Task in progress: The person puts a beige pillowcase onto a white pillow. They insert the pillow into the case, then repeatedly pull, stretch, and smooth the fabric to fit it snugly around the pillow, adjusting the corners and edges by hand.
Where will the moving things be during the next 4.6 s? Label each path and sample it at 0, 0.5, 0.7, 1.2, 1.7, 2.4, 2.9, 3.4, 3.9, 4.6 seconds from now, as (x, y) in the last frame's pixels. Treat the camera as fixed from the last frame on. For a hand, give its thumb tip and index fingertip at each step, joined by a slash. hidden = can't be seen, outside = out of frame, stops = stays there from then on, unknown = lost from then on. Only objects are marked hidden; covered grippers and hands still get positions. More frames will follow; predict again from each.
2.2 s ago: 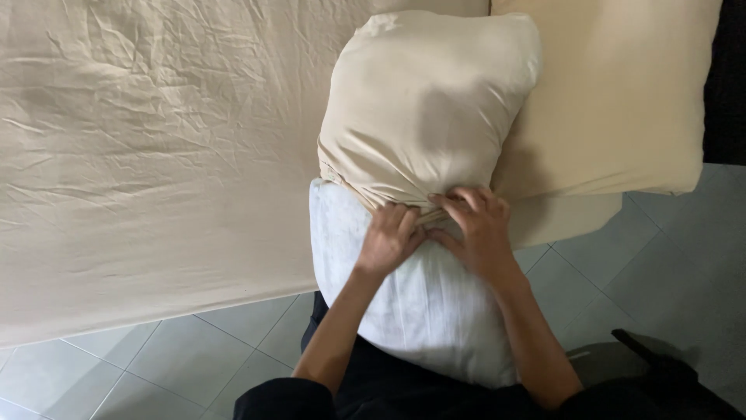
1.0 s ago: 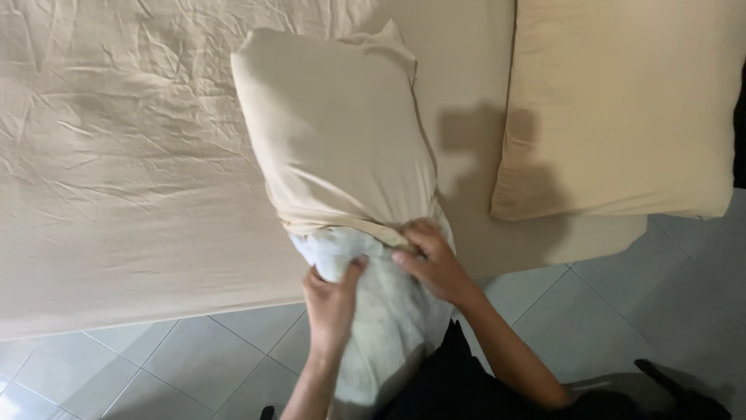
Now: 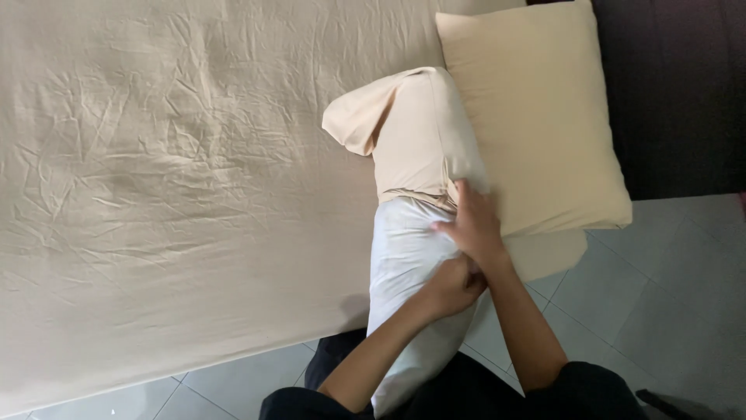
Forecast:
beige pillowcase: (417, 134) (437, 141) (440, 140) (438, 137) (460, 149) (489, 149) (421, 122) (416, 145) (435, 183) (422, 177)
white pillow: (410, 280) (434, 295) (436, 299) (441, 300) (475, 288) (453, 271) (440, 266) (427, 284) (394, 310) (378, 295)
left hand: (485, 281)/(480, 280) (416, 210)/(426, 197) (424, 214)/(419, 220) (451, 235)/(452, 226) (403, 213)/(404, 193) (418, 207)/(420, 203) (415, 234)/(390, 204) (386, 235)/(375, 234) (388, 270)/(378, 277) (357, 183)/(352, 173)
right hand: (431, 229)/(454, 187) (461, 228)/(484, 222) (469, 225)/(485, 226) (504, 229)/(516, 214) (478, 278)/(509, 238) (476, 246)/(481, 273) (470, 185)/(479, 219) (472, 198)/(460, 190) (432, 224)/(457, 179) (395, 252)/(394, 245)

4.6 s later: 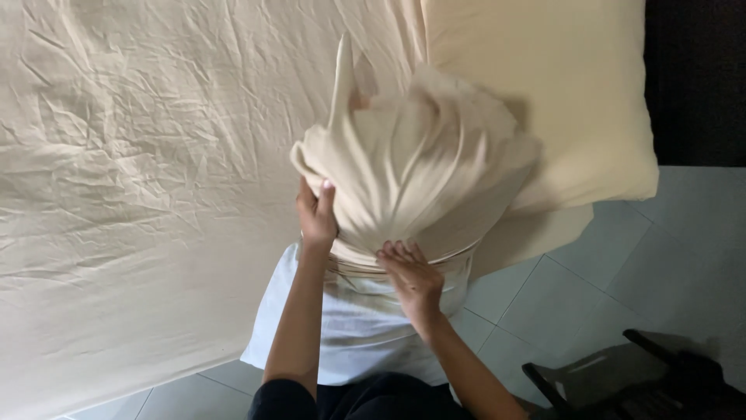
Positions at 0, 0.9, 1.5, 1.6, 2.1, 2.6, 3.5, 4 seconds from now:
beige pillowcase: (410, 169) (394, 175) (394, 175) (391, 173) (390, 189) (394, 181) (400, 188) (408, 183)
white pillow: (361, 321) (389, 321) (389, 324) (386, 322) (375, 332) (379, 330) (357, 324) (359, 327)
left hand: (328, 185)/(322, 168) (293, 166)/(312, 192) (292, 153)/(318, 176) (289, 153)/(314, 174) (294, 146)/(315, 163) (295, 144)/(313, 157) (308, 194)/(316, 202) (284, 202)/(318, 178)
right hand: (381, 264)/(379, 258) (510, 196)/(508, 185) (511, 152)/(503, 152) (507, 154)/(506, 148) (499, 203)/(493, 202) (493, 256)/(484, 254) (404, 278)/(405, 270) (379, 226)/(371, 218)

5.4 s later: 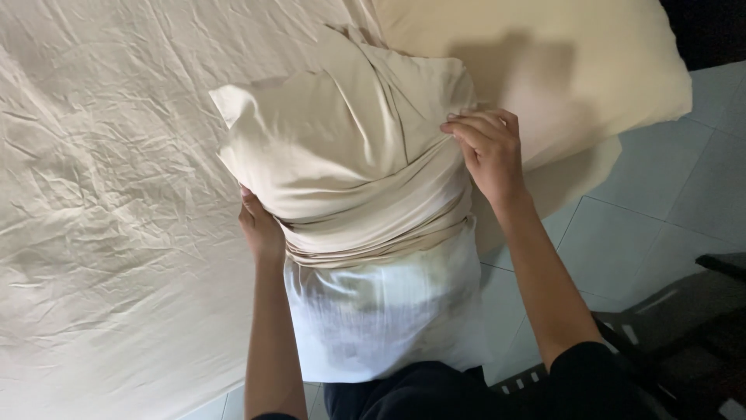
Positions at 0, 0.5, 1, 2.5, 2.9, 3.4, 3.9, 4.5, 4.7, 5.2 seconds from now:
beige pillowcase: (356, 157) (366, 166) (358, 157) (354, 142) (362, 148) (357, 156) (355, 149) (362, 152) (359, 154) (371, 142)
left hand: (242, 188)/(264, 179) (422, 212)/(407, 188) (447, 186)/(451, 179) (426, 150)/(422, 140) (423, 154)/(421, 147) (452, 182)/(444, 161) (447, 163)/(443, 163) (460, 168)/(442, 152) (446, 176)/(431, 174) (366, 154)/(348, 124)
right hand: (453, 128)/(440, 130) (470, 201)/(462, 193) (461, 101)/(463, 95) (468, 163)/(454, 164) (447, 146)/(443, 140) (457, 193)/(449, 195) (466, 127)/(461, 120) (473, 163)/(468, 160) (474, 176)/(463, 170) (453, 200)/(445, 195)

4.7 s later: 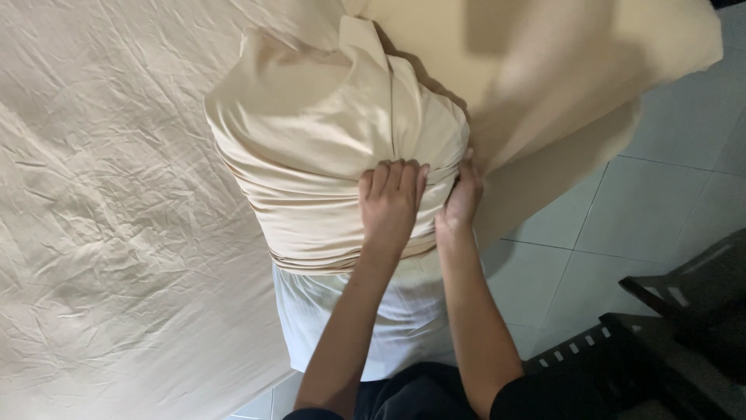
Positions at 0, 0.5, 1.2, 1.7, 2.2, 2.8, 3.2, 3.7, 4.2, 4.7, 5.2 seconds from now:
beige pillowcase: (338, 154) (345, 142) (356, 142) (358, 139) (334, 144) (338, 142) (349, 133) (325, 115) (291, 165) (288, 181) (298, 181)
white pillow: (375, 315) (380, 312) (348, 320) (350, 320) (367, 304) (375, 302) (388, 299) (383, 277) (347, 322) (369, 341) (363, 336)
left hand: (427, 167)/(413, 167) (323, 166)/(296, 138) (247, 176)/(274, 162) (267, 182)/(280, 190) (266, 211)/(279, 203) (274, 206)/(279, 196) (264, 193)/(278, 190) (324, 225)/(289, 205) (225, 217)/(215, 201) (317, 226)/(306, 240) (298, 234)/(294, 245)
right hand: (468, 157)/(456, 151) (441, 191)/(431, 186) (338, 234)/(331, 234) (301, 213)/(289, 209) (386, 159)/(376, 146) (420, 132)/(444, 95) (475, 111)/(487, 98) (455, 202)/(448, 207) (365, 329)/(384, 325) (319, 153)/(291, 123) (358, 301)/(350, 303)

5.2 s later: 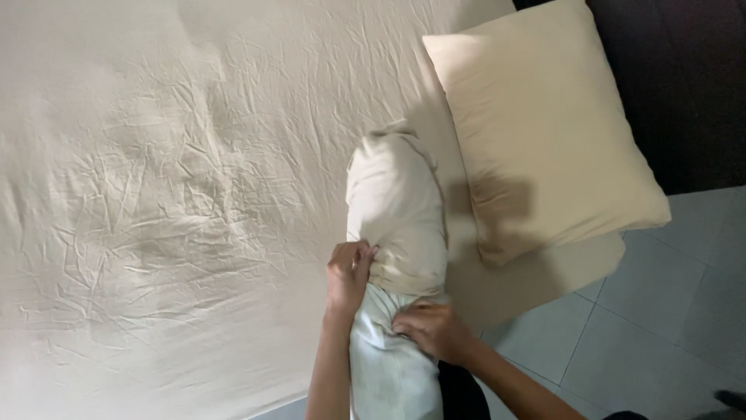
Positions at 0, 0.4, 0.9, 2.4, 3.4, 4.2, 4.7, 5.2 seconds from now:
beige pillowcase: (396, 212) (390, 188) (397, 181) (392, 213) (410, 232) (446, 245) (413, 240) (464, 217)
white pillow: (394, 352) (395, 338) (395, 327) (394, 361) (410, 407) (421, 382) (447, 395) (501, 383)
left hand: (379, 248)/(370, 256) (393, 254)/(385, 243) (388, 267)/(392, 231) (373, 283)/(364, 288) (425, 326)/(408, 327) (437, 344)/(439, 331) (462, 358)/(455, 346) (461, 296)/(462, 273)
right hand: (395, 324)/(389, 323) (428, 255)/(427, 223) (430, 247)/(422, 243) (431, 286)/(438, 289) (439, 349)/(450, 371) (468, 277)/(467, 272) (441, 259)/(444, 253) (540, 240)/(527, 232)

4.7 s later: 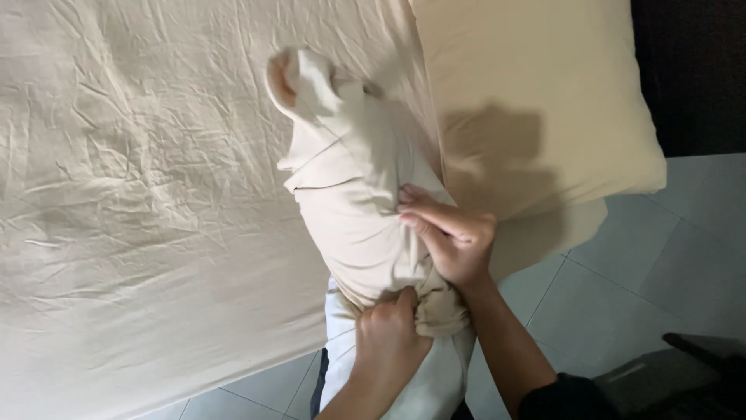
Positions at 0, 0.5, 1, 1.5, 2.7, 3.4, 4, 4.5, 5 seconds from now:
beige pillowcase: (367, 192) (425, 166) (424, 182) (452, 193) (359, 186) (370, 187) (383, 195) (371, 179) (379, 190)
white pillow: (402, 362) (456, 343) (444, 360) (453, 368) (396, 355) (391, 358) (390, 368) (391, 362) (386, 369)
left hand: (417, 319)/(410, 307) (418, 254)/(421, 229) (350, 214)/(352, 221) (355, 230)/(367, 237) (348, 249)/(333, 227) (301, 238)/(323, 233) (354, 242)/(353, 225) (333, 237)/(344, 248) (320, 238)/(340, 243)
right hand: (400, 215)/(403, 209) (505, 193)/(493, 184) (439, 261)/(433, 259) (401, 262)/(400, 225) (365, 72)/(363, 72) (339, 301)/(339, 299) (320, 161)/(341, 148) (343, 242)/(335, 212) (357, 284)/(350, 286)

